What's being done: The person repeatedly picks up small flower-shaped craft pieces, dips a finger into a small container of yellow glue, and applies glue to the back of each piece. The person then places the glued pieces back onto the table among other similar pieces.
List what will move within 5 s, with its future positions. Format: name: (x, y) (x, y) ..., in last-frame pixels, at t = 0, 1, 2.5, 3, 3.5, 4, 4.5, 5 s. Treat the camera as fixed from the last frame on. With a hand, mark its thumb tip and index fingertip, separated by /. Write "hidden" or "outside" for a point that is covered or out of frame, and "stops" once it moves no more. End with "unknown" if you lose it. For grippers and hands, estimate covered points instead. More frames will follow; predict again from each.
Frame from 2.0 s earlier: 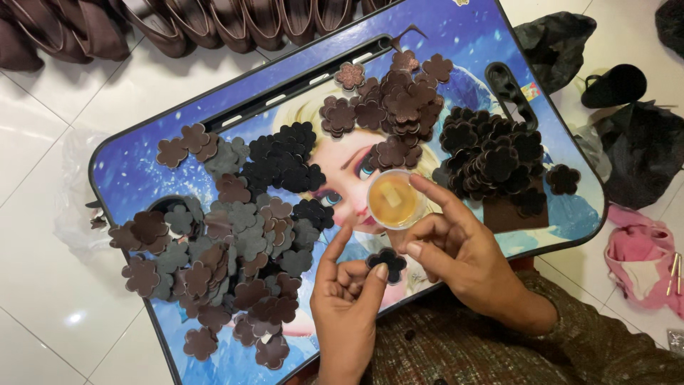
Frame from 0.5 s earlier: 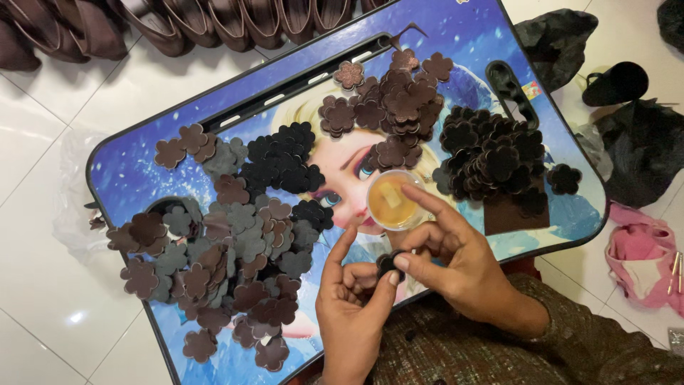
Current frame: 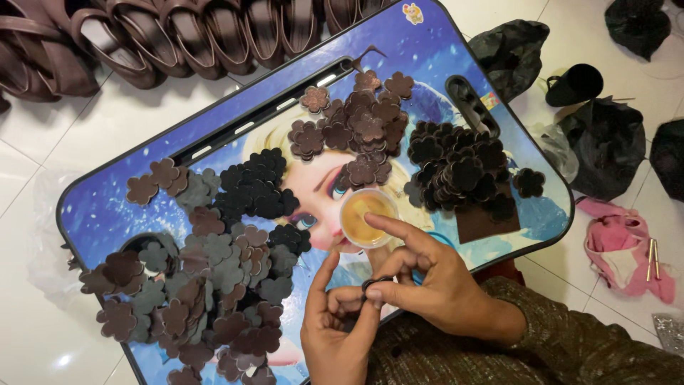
black and brown layered flower piece: (377, 287) (471, 167) (461, 169) stops
black flower piece with white back: hidden hidden (294, 276) (335, 266) (353, 270) (356, 272) (352, 274) (368, 288)
left hand: (377, 297)/(335, 254) (229, 316)/(201, 302) (319, 268)/(306, 247) (333, 275)/(319, 246) (342, 285)/(299, 243) (349, 290)/(299, 244) (342, 286)/(294, 244) (355, 298)/(319, 245)
right hand: (378, 294)/(371, 220) (464, 167)/(516, 97) (365, 270)/(374, 218) (374, 283)/(395, 241) (385, 284)/(356, 278) (378, 283)/(352, 277) (375, 276)/(358, 270) (390, 290)/(382, 269)

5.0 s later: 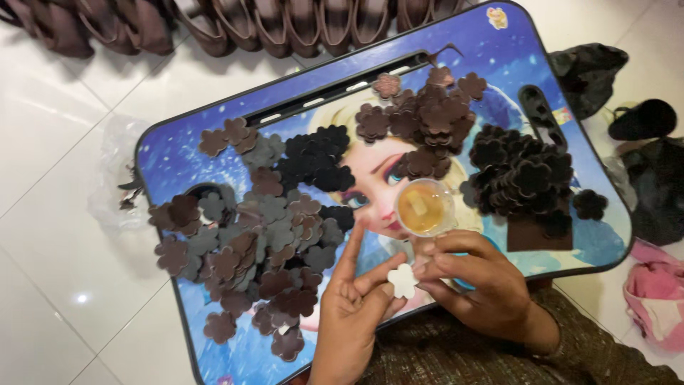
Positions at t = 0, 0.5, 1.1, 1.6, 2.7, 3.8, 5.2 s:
black flower piece with white back: (403, 280) (411, 263) (418, 272) (411, 241) (405, 265) (394, 278) (386, 273)
brown flower piece: hidden hidden (352, 268) (406, 284) (366, 275) (392, 281) (386, 275)
left hand: (389, 287)/(359, 231) (283, 283)/(258, 273) (327, 262)/(323, 258) (390, 282)/(383, 272) (361, 277)/(351, 253) (362, 277)/(363, 243) (382, 280)/(356, 239)
right hand: (423, 287)/(424, 263) (432, 268)/(452, 220) (438, 277)/(456, 207) (433, 251)/(472, 191) (423, 263)/(455, 165) (411, 271)/(432, 179) (409, 268)/(437, 182)

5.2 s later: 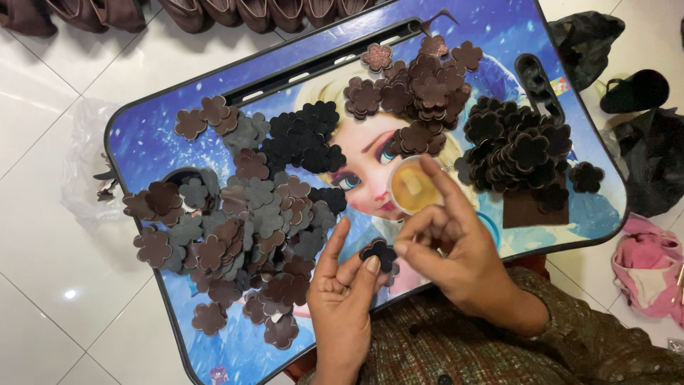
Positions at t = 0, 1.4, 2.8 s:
left hand: (373, 263)/(346, 222) (378, 268)/(343, 227) (369, 266)/(330, 226)
right hand: (401, 249)/(429, 160) (395, 265)/(405, 180) (403, 260)/(408, 176)

